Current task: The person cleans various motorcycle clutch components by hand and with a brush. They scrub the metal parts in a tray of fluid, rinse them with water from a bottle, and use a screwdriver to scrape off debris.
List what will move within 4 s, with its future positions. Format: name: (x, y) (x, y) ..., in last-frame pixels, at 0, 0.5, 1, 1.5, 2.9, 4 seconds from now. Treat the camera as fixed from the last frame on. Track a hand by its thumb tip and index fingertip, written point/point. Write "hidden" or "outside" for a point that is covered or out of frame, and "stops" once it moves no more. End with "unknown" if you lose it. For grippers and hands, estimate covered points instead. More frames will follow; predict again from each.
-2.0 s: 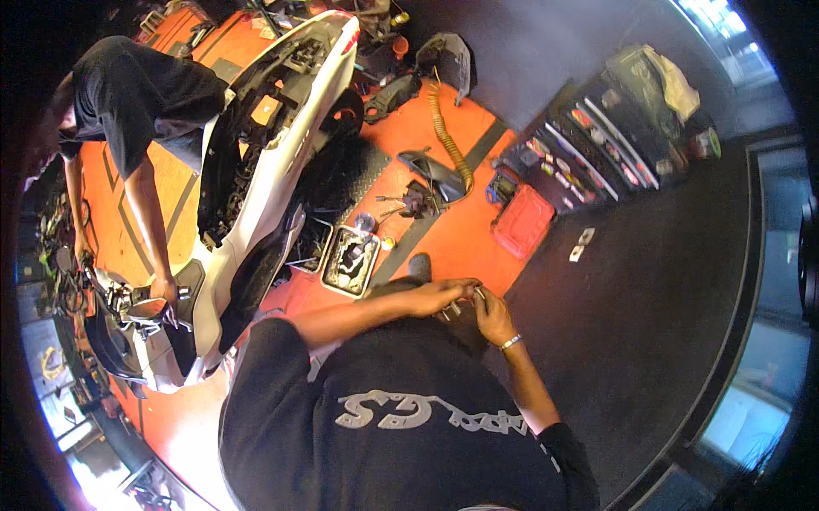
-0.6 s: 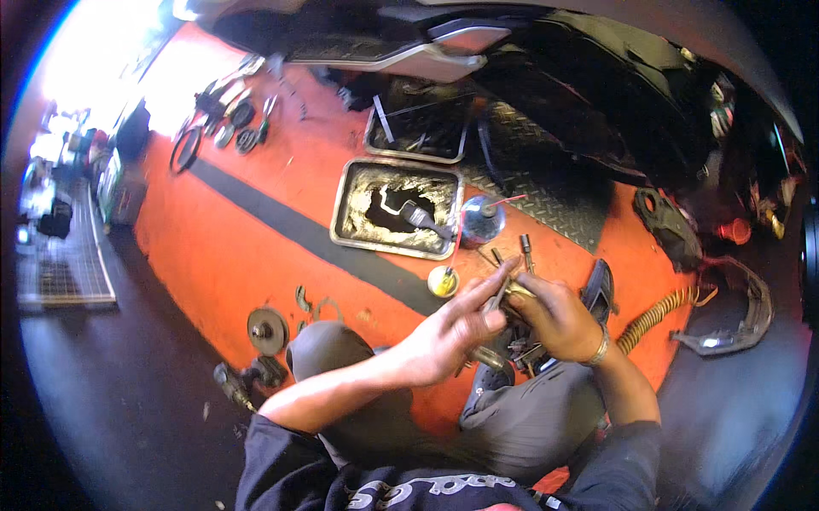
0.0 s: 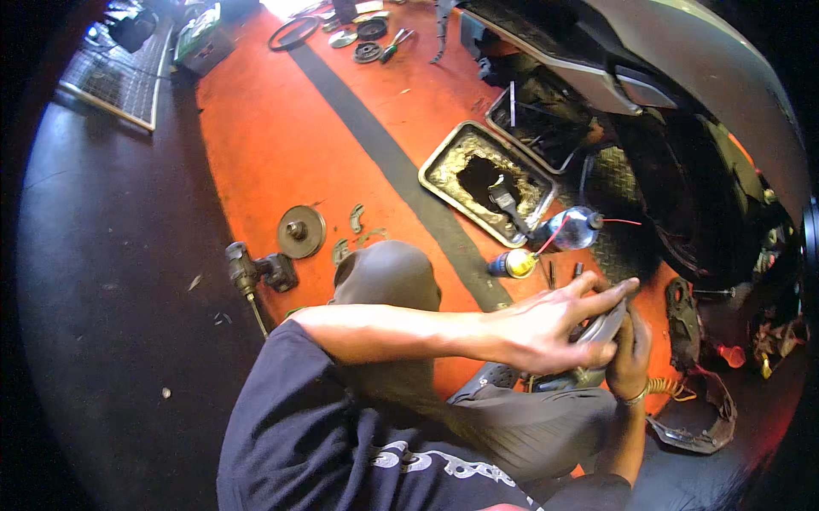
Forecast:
round metal clutch plate with three pins: (601, 328) (552, 335) (529, 321) (518, 328) (574, 265) (432, 259)
left hand: (591, 380)/(636, 285) (525, 375)/(605, 301) (529, 349)/(551, 276) (536, 361)/(549, 274) (579, 262)/(595, 245) (432, 265)/(441, 230)
right hand: (601, 320)/(610, 308) (586, 322)/(560, 347) (545, 313)/(540, 308) (555, 319)/(558, 303) (579, 260)/(582, 235) (453, 254)/(450, 250)

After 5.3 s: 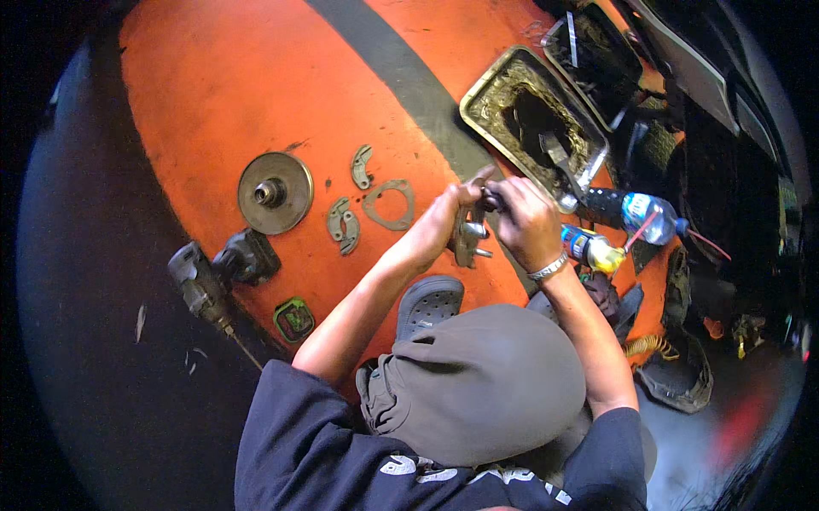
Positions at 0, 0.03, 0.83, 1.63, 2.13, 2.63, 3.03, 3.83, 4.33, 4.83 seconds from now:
round metal clutch plate with three pins: (468, 230) (464, 228) (462, 228) (422, 216) (426, 227) (419, 217) (408, 192) (404, 165) (375, 154) (409, 137)
small piece of sandpaper: hidden hidden (474, 202) (448, 222) (442, 231) (452, 228) (462, 268) stops
rectangular metal washing tray: (534, 125) (534, 125) (534, 125) (534, 125) (534, 125) (534, 125) (534, 125) (524, 131) (467, 144) (463, 150)
flat dark-handled brush: (561, 161) (561, 161) (561, 161) (561, 161) (561, 161) (561, 161) (561, 161) (561, 161) (561, 161) (462, 195)
left hand: (475, 206)/(494, 180) (467, 196)/(492, 189) (478, 237)/(458, 180) (413, 217)/(421, 160) (419, 229)/(428, 176) (384, 208)/(414, 162) (376, 171)/(413, 149) (378, 141)/(414, 133) (341, 132)/(379, 121) (389, 113)/(408, 111)
right hand: (501, 200)/(499, 190) (499, 201)/(496, 192) (473, 206)/(471, 203) (452, 217)/(450, 217) (451, 233)/(448, 229) (453, 234)/(454, 224) (492, 189)/(499, 179) (484, 166)/(486, 147) (417, 168)/(415, 154) (469, 195)/(464, 183)

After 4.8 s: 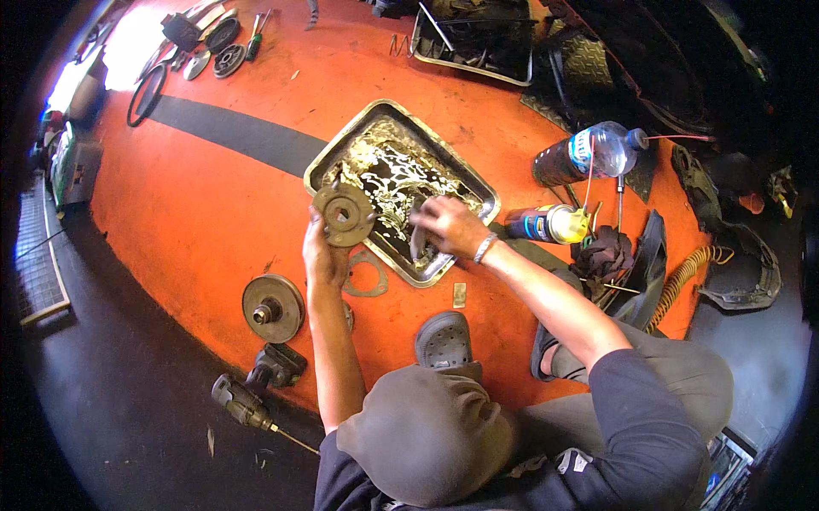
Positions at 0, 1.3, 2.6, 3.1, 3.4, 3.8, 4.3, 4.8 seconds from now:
round metal clutch plate with three pins: (343, 215) (408, 217) (414, 204) (407, 203) (406, 209) (410, 209) (408, 202) (385, 196)
flat dark-handled brush: (421, 234) (437, 189) (453, 181) (443, 195) (454, 187) (438, 197) (439, 209) (458, 203)
left hand: (313, 208)/(332, 193) (379, 183)/(401, 191) (388, 191)/(402, 190) (384, 189)/(394, 191) (384, 192)/(395, 193) (392, 194)/(402, 194) (386, 188)/(396, 185) (359, 199)/(360, 193)
right hand: (426, 231)/(415, 224) (418, 195)/(421, 193) (440, 183)/(443, 182) (433, 197)/(435, 195) (440, 185)/(441, 186) (427, 202)/(429, 195) (425, 210)/(427, 202) (445, 202)/(448, 197)

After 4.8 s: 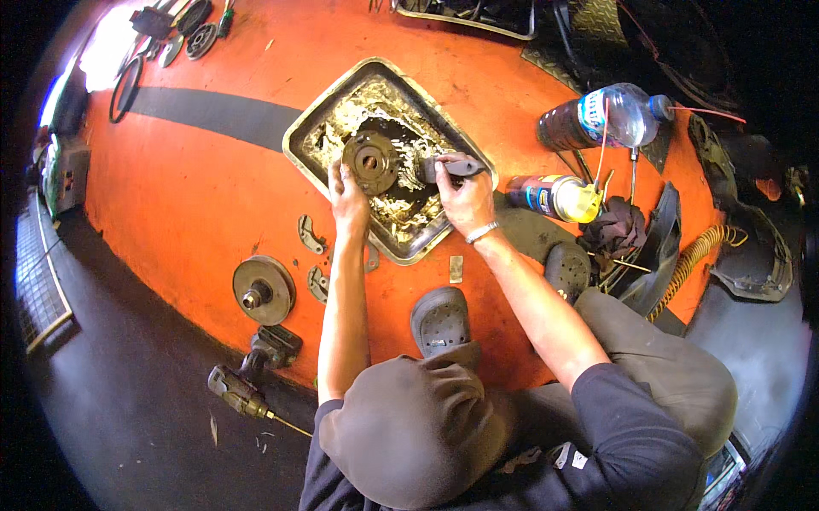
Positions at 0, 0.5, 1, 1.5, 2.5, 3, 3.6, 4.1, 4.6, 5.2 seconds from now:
round metal clutch plate with three pins: (371, 162) (379, 166) (375, 170) (396, 180) (407, 175) (403, 178) (406, 182) (408, 180) (405, 176) (413, 178)
flat dark-handled brush: (450, 169) (440, 180) (454, 182) (456, 181) (442, 209) (439, 178) (445, 184) (454, 170) (443, 190) (451, 195)
left hand: (342, 168)/(345, 161) (353, 169)/(357, 164) (351, 169)/(349, 174) (383, 193)/(373, 179) (396, 197)/(386, 174) (398, 199)/(383, 170) (398, 199)/(386, 171) (401, 199)/(389, 169) (397, 198)/(383, 169) (384, 192)/(382, 167)
right hand: (436, 168)/(439, 162) (428, 176)/(428, 173) (444, 181)/(446, 176) (447, 180)/(446, 174) (425, 209)/(425, 189) (426, 182)/(423, 159) (430, 185)/(428, 166) (435, 171)/(431, 157) (425, 191)/(421, 180) (436, 193)/(435, 182)

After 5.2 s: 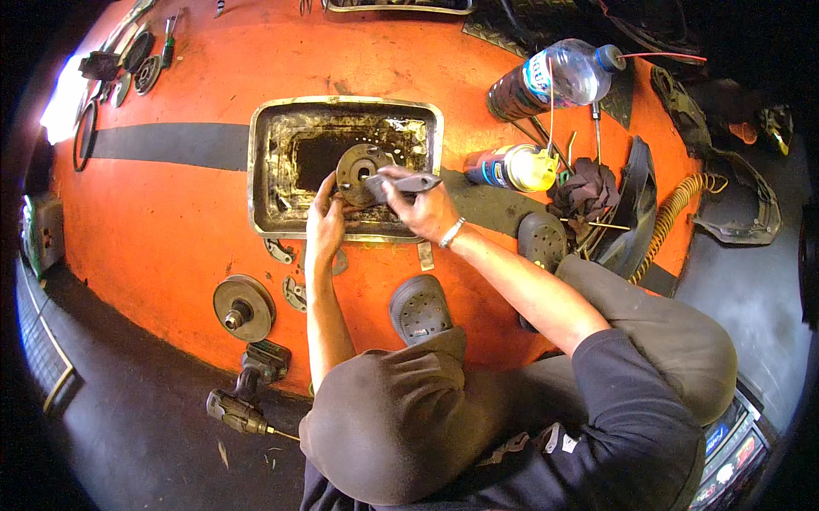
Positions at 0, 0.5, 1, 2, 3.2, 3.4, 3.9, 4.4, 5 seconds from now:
flat dark-handled brush: (402, 185) (407, 184) (410, 159) (417, 174) (405, 169) (400, 176) (405, 167) (428, 161) (395, 176)
right hand: (386, 186)/(384, 175) (394, 182)/(394, 171) (397, 164)/(395, 151) (403, 178)/(399, 167) (399, 173)/(390, 157) (395, 177)/(388, 156) (396, 177)/(387, 153) (418, 158)/(418, 146) (383, 183)/(377, 171)

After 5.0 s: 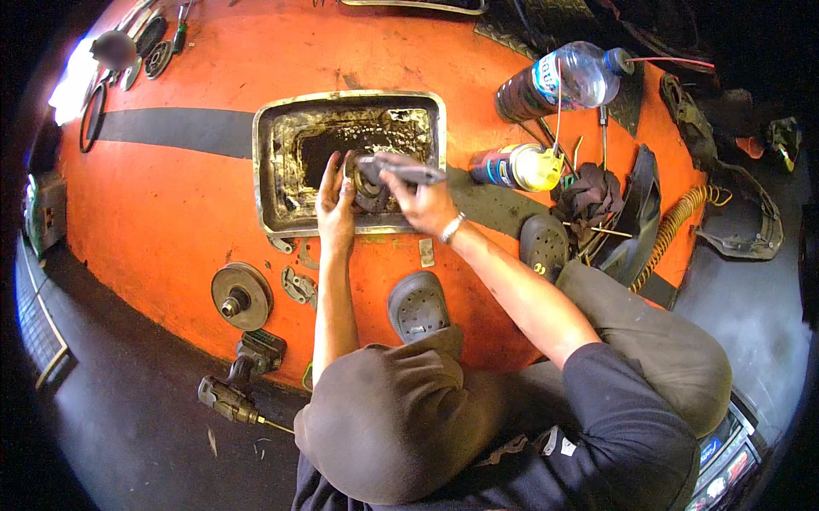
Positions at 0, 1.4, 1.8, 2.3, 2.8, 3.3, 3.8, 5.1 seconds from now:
round metal clutch plate with three pins: (370, 183) (360, 183) (368, 176) (356, 175) (353, 176) (365, 173) (365, 173) (371, 181)
flat dark-handled brush: (401, 171) (401, 156) (428, 153) (420, 185) (382, 196) (423, 194) (378, 189) (419, 145)
left hand: (351, 177)/(343, 155) (344, 172)/(334, 144) (341, 170)/(327, 145) (333, 171)/(313, 152) (331, 170)/(314, 152) (334, 171)/(317, 154) (338, 172)/(322, 153) (340, 174)/(326, 154)
right hand: (388, 177)/(383, 165) (394, 157)/(391, 147) (402, 159)/(399, 149) (400, 185)/(398, 173) (379, 191)/(378, 184) (395, 189)/(396, 183) (367, 184)/(368, 174) (396, 153)/(397, 146)

